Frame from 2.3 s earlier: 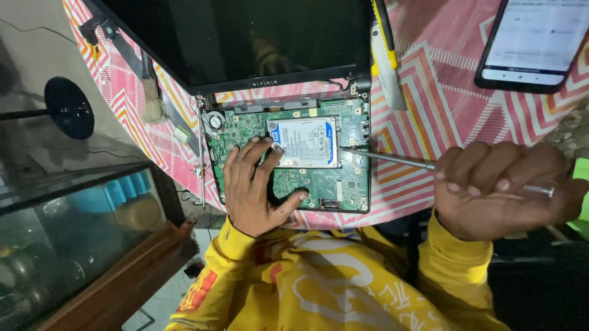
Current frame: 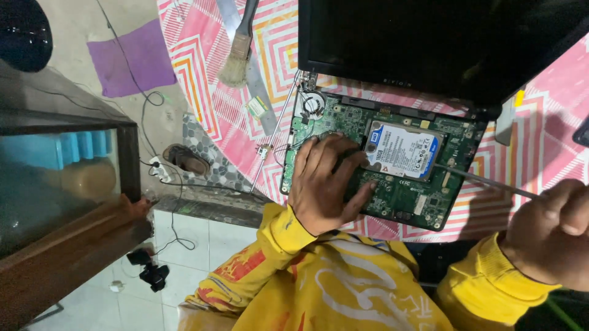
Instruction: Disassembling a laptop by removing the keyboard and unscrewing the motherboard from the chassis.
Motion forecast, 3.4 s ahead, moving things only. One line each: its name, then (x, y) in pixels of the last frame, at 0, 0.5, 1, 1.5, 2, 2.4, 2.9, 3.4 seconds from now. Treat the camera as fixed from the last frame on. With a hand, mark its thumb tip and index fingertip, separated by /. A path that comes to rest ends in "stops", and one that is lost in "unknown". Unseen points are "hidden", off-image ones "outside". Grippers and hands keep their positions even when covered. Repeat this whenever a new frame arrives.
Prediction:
black laptop with exposed motherboard: (396, 97) (396, 97) (396, 97) (396, 94) (409, 77) (421, 54) (432, 45) (412, 102)
long screwdriver with dark handle: (525, 193) (521, 186) (485, 220) (454, 250) (577, 230) outside outside hidden
left hand: (374, 182)/(364, 161) (359, 179)/(352, 157) (349, 184)/(340, 168) outside outside outside outside outside
right hand: outside outside (481, 204)/(527, 194) (428, 236)/(445, 205) (522, 190)/(547, 174) (585, 120)/outside outside outside/(586, 213)

